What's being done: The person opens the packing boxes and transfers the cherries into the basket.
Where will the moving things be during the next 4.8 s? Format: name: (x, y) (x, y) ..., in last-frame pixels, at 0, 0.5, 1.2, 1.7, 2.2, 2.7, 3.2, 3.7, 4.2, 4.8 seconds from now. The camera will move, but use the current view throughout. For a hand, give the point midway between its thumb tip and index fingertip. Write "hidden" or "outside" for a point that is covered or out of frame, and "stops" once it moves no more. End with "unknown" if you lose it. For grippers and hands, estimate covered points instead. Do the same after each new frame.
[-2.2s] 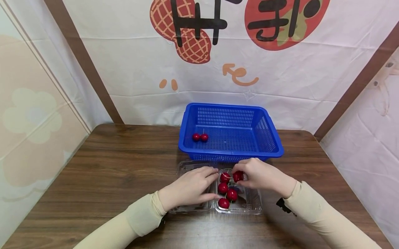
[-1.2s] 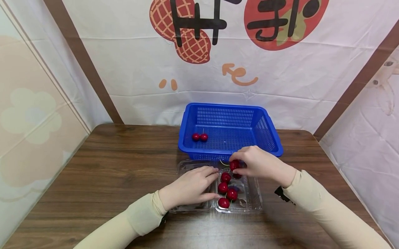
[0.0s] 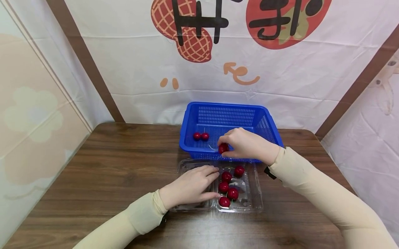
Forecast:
red cherry with stem: (223, 148) (218, 141) (218, 130) (215, 126) (214, 125) (214, 126) (213, 129) (214, 132) (213, 134) (213, 135)
right hand: (212, 152) (207, 145) (207, 134) (204, 129) (204, 128) (204, 128) (205, 130) (204, 133) stops

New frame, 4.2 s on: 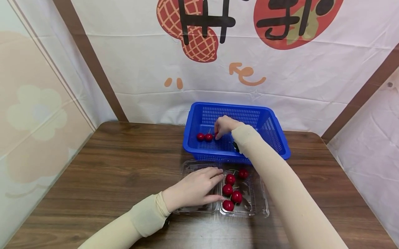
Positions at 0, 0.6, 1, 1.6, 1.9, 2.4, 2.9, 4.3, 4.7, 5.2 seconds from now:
right hand: (207, 136) (206, 136) (205, 134) (209, 126) (212, 123) (217, 123) (223, 135) (233, 177) (232, 184) (231, 192)

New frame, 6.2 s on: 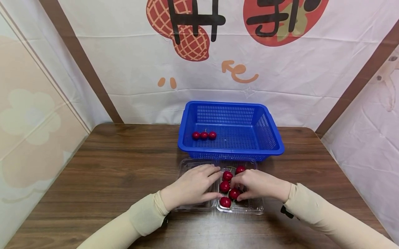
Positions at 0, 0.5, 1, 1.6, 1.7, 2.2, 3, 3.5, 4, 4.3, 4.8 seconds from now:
red cherry with stem: (234, 194) (234, 191) (233, 189) (233, 188) (233, 188) (233, 188) (236, 182) (236, 173) (235, 163) (234, 156) (231, 146)
right hand: (227, 195) (226, 192) (225, 191) (225, 189) (225, 189) (225, 188) (227, 183) (228, 175) (226, 165) (224, 159) (221, 149)

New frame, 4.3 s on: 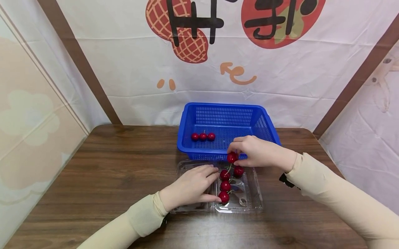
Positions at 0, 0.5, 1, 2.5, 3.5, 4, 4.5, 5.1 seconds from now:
red cherry with stem: (233, 157) (229, 147) (223, 138) (216, 124) (219, 127) (219, 129) (220, 131) (218, 135)
right hand: (223, 160) (220, 150) (214, 140) (207, 126) (211, 128) (211, 130) (212, 132) (211, 136)

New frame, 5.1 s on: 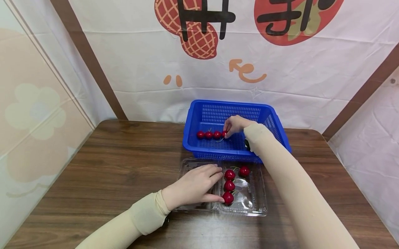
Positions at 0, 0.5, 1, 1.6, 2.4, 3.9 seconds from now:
right hand: (217, 134) (217, 135) (217, 135) (217, 132) (222, 122) (229, 146)

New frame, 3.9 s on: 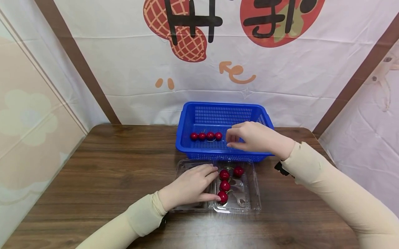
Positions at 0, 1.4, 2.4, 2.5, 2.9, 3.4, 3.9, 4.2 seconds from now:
right hand: (220, 146) (218, 180) (216, 196) stops

